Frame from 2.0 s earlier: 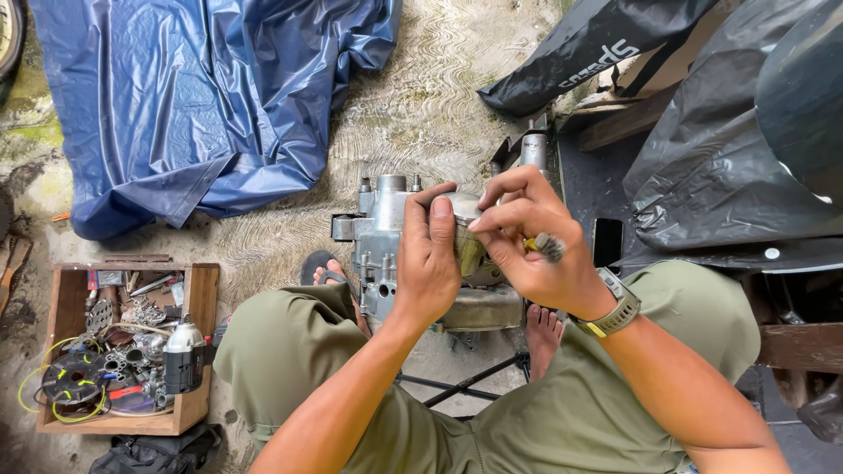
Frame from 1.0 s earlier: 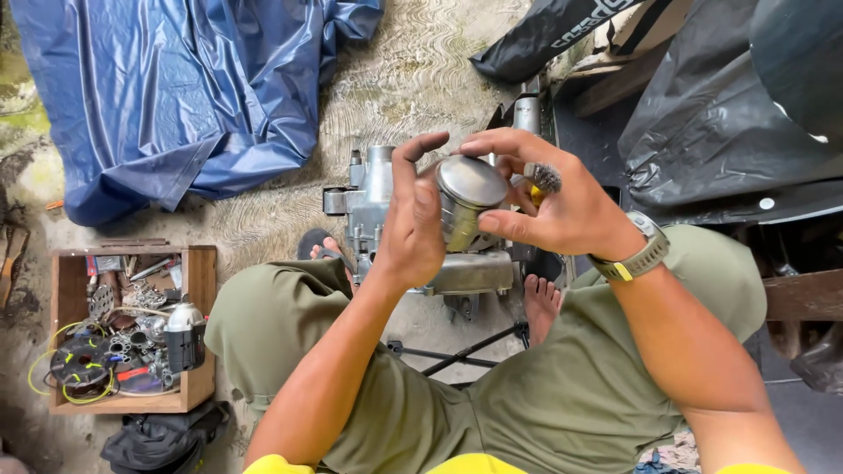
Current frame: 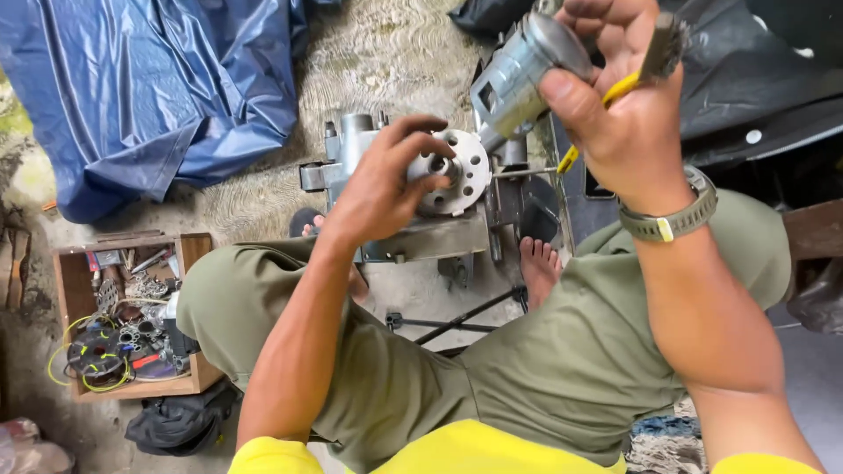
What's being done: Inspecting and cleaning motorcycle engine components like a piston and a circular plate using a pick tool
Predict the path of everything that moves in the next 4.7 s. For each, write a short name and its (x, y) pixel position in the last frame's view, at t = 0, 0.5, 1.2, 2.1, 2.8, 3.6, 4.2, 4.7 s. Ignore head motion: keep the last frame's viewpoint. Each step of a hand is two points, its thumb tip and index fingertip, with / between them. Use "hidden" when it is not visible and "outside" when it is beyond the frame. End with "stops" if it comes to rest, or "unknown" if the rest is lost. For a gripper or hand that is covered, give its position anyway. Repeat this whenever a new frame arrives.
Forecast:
silver metal piston: (531, 75) (458, 149) (434, 178) (431, 177) (437, 185) stops
circular metal plate with holes: (450, 172) (314, 120) (296, 126) (337, 134) (377, 151) (396, 140) (382, 137) (371, 144)
yellow-handled wire brush: (622, 90) (493, 141) (451, 176) (467, 162) (475, 122) (469, 112) (473, 100) (413, 124)
left hand: (447, 178)/(450, 156) (287, 128)/(289, 113) (266, 140)/(275, 122) (324, 146)/(342, 112) (348, 151)/(382, 130) (367, 128)/(387, 87) (349, 129)/(363, 80) (338, 135)/(362, 95)
right hand: (553, 76)/(582, 14) (456, 179)/(449, 103) (440, 214)/(424, 151) (442, 213)/(438, 130) (466, 141)/(457, 77) (433, 130)/(436, 130) (438, 107)/(441, 112) (390, 116)/(398, 132)

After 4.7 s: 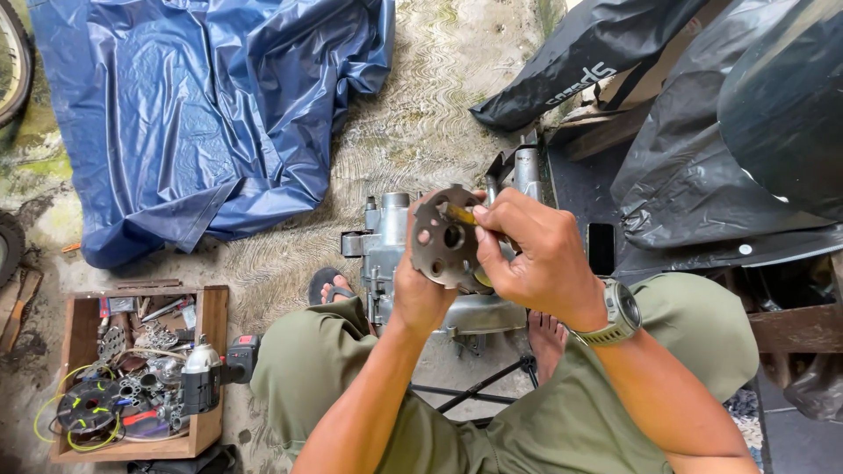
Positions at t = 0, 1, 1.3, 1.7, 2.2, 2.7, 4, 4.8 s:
circular metal plate with holes: (450, 238) (432, 233) (432, 232) (445, 223) (454, 221) (455, 225) (476, 263) (497, 252)
yellow-handled wire brush: (494, 229) (500, 236) (493, 235) (518, 195) (528, 192) (521, 201) (570, 242) (575, 213)
left hand: (422, 229)/(446, 199) (394, 211)/(445, 188) (396, 206)/(447, 183) (411, 195)/(458, 176) (427, 193)/(471, 179) (433, 194)/(476, 181) (462, 251)/(477, 232) (483, 235)/(508, 218)
right hand: (476, 222)/(480, 234) (458, 227)/(468, 247) (451, 235)/(468, 254) (486, 202)/(491, 215) (490, 206)/(494, 214) (482, 217)/(486, 223) (526, 252)/(532, 256) (542, 224)/(543, 223)

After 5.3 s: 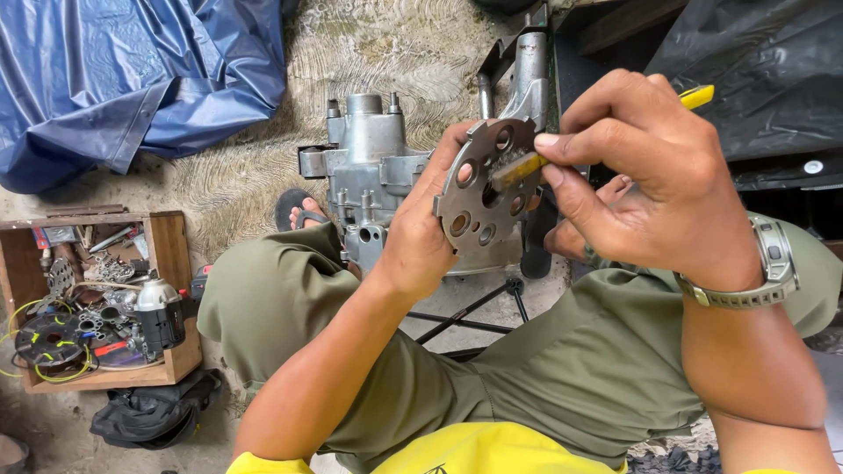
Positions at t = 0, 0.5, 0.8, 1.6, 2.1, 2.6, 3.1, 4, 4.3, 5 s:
circular metal plate with holes: (489, 187) (501, 176) (496, 168) (451, 161) (440, 175) (452, 166) (465, 113) (386, 63) (385, 63) (401, 64)
yellow-handled wire brush: (598, 137) (605, 138) (601, 128) (550, 138) (535, 173) (542, 183) (562, 152) (510, 66) (507, 74) (507, 91)
left hand: (466, 160)/(503, 135) (483, 152)/(517, 125) (477, 144)/(511, 120) (447, 152)/(477, 95) (403, 151)/(444, 102) (411, 133)/(455, 74) (425, 72)/outside outside outside (355, 1)/outside
right hand: (550, 156)/(552, 154) (553, 160)/(558, 161) (546, 157)/(556, 155) (493, 168)/(505, 160) (486, 185)/(491, 188) (487, 202)/(487, 205) (504, 179)/(513, 186) (461, 95)/(469, 106) (463, 99)/(468, 115) (468, 111)/(473, 122)

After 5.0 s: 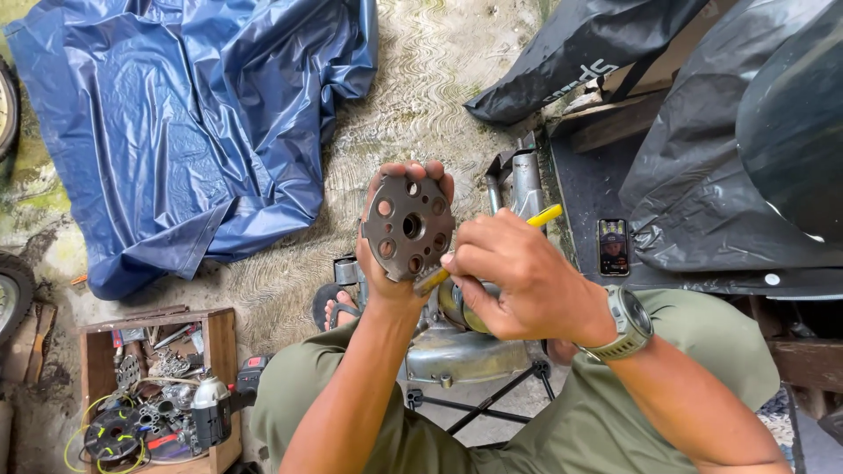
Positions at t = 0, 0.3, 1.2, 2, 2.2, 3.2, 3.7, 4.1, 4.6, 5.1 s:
circular metal plate with holes: (410, 226) (413, 227) (412, 234) (409, 237) (408, 240) (409, 244) (405, 242) (408, 250) (410, 265) (440, 259)
yellow-handled wire brush: (489, 248) (496, 241) (506, 229) (500, 229) (498, 228) (499, 237) (548, 197) (550, 199) (521, 224) (533, 208)
left hand: (374, 189)/(399, 173) (378, 190)/(401, 176) (380, 197)/(402, 183) (455, 258)/(400, 182) (455, 265)/(400, 186) (394, 216)/(399, 188) (381, 209)/(396, 179) (384, 218)/(404, 183) (376, 227)/(401, 191) (422, 219)/(446, 188)
right hand: (460, 264)/(465, 271) (464, 267)/(466, 273) (470, 253)/(481, 255) (442, 269)/(474, 253) (441, 274)/(471, 258) (433, 292)/(466, 275) (492, 223)/(515, 214) (495, 217)/(511, 209) (460, 254)/(487, 245) (463, 233)/(496, 227)

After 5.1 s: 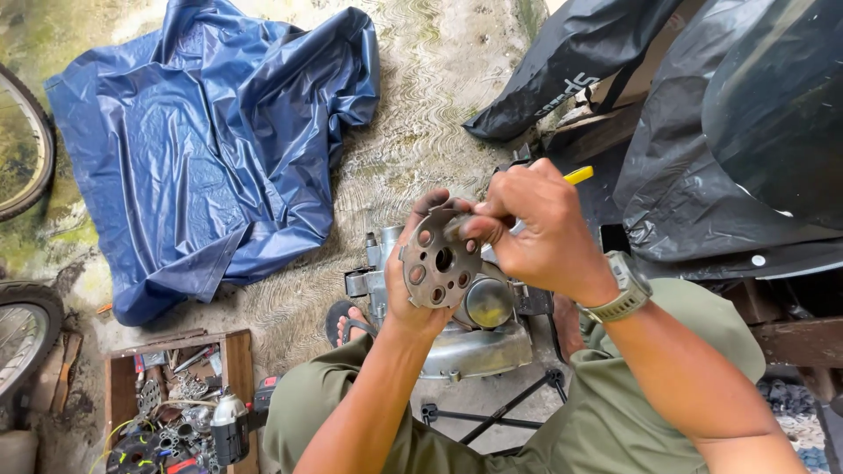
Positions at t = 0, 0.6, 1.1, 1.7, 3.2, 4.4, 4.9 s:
circular metal plate with holes: (441, 258) (443, 261) (445, 262) (447, 264) (443, 261) (453, 275) (451, 275)
yellow-handled wire brush: (520, 201) (501, 214) (504, 215) (512, 203) (538, 182) (505, 220) (506, 224)
left hand: (423, 222)/(445, 193) (437, 228)/(436, 187) (433, 233)/(431, 189) (435, 233)/(435, 191) (424, 222)/(451, 196) (449, 231)/(474, 218) (447, 238)/(475, 225)
right hand: (458, 226)/(489, 221) (435, 243)/(470, 241) (441, 243)/(478, 240) (455, 225)/(490, 223) (488, 179)/(516, 198) (436, 258)/(475, 249) (434, 258)/(475, 256)

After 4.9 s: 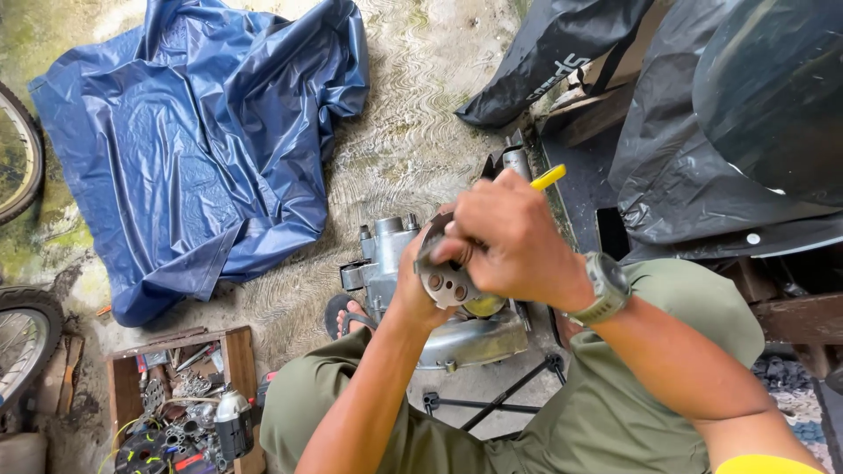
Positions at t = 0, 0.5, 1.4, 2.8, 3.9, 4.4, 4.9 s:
circular metal plate with holes: (445, 267) (456, 259) (449, 277) (441, 254) (431, 248) stops
yellow-handled wire brush: (495, 215) (514, 201) (498, 222) (493, 232) (484, 235) stops
left hand: (440, 229)/(468, 215) (469, 256)/(480, 219) (468, 262)/(472, 240) (476, 262)/(466, 260) (438, 232)/(460, 207) (460, 238)/(456, 205) (439, 229)/(462, 204)
right hand: (424, 252)/(466, 248) (442, 235)/(480, 227) (425, 267)/(468, 258) (425, 287)/(465, 272) (431, 284)/(466, 270) (430, 289)/(469, 276) (435, 290)/(468, 273)

